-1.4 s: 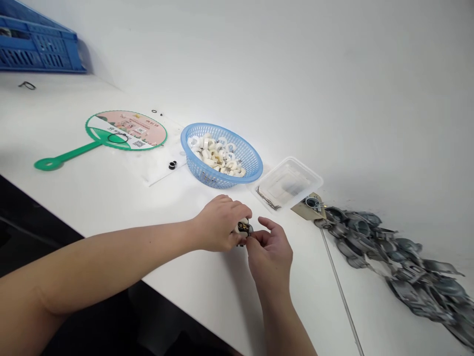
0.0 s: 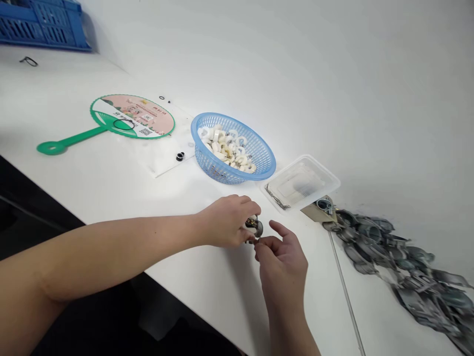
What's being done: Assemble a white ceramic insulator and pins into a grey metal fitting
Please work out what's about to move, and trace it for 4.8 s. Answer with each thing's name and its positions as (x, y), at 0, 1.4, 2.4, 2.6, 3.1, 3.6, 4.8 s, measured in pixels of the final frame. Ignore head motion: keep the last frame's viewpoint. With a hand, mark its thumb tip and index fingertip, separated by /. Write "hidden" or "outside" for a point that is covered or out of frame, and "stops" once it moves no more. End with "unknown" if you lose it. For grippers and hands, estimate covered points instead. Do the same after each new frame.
right hand: (259, 243)/(268, 223) (259, 238)/(268, 220) (262, 236)/(274, 220) (261, 237)/(273, 221) (260, 237)/(268, 218) (262, 237)/(269, 217) (263, 233)/(273, 217)

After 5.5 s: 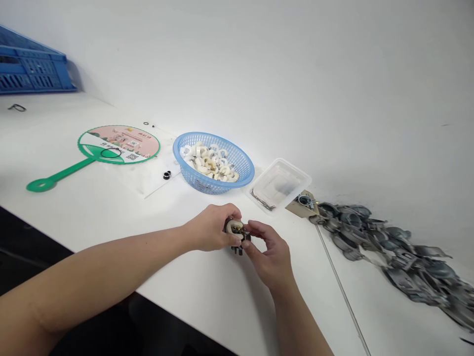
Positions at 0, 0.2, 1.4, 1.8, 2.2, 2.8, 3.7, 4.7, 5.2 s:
grey metal fitting with white insulator: (236, 233) (236, 234) (235, 237) (234, 237) (235, 241) (236, 243) (236, 241) (236, 246) (232, 252)
left hand: (239, 242)/(237, 224) (239, 243)/(238, 224) (234, 247)/(242, 224) (235, 248)/(241, 222) (234, 249)/(242, 227) (233, 250)/(243, 231) (236, 249)/(243, 230) (235, 262)/(247, 241) (232, 275)/(242, 249)
right hand: (243, 239)/(247, 222) (243, 238)/(249, 221) (240, 248)/(253, 224) (240, 247)/(253, 223) (239, 249)/(250, 227) (243, 254)/(251, 232) (243, 253)/(253, 236) (240, 260)/(248, 246) (236, 266)/(241, 249)

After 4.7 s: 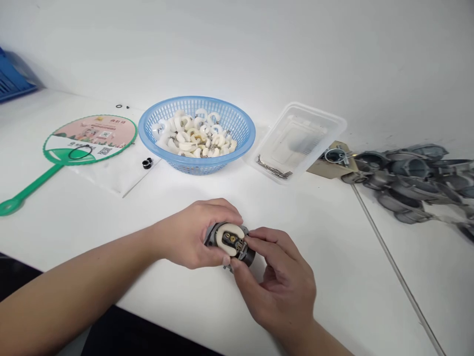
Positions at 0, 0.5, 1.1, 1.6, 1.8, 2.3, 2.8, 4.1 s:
grey metal fitting with white insulator: (230, 242) (227, 251) (228, 260) (234, 270) (233, 270) (230, 251) (229, 250) (234, 237)
left hand: (230, 265)/(246, 234) (227, 283)/(240, 245) (234, 290)/(248, 255) (239, 296)/(242, 273) (238, 298)/(243, 268) (235, 282)/(235, 241) (231, 281)/(233, 238) (234, 266)/(239, 217)
right hand: (240, 257)/(246, 242) (236, 266)/(237, 247) (243, 275)/(241, 258) (245, 285)/(254, 280) (244, 286)/(255, 271) (240, 265)/(244, 244) (238, 265)/(240, 247) (223, 261)/(235, 211)

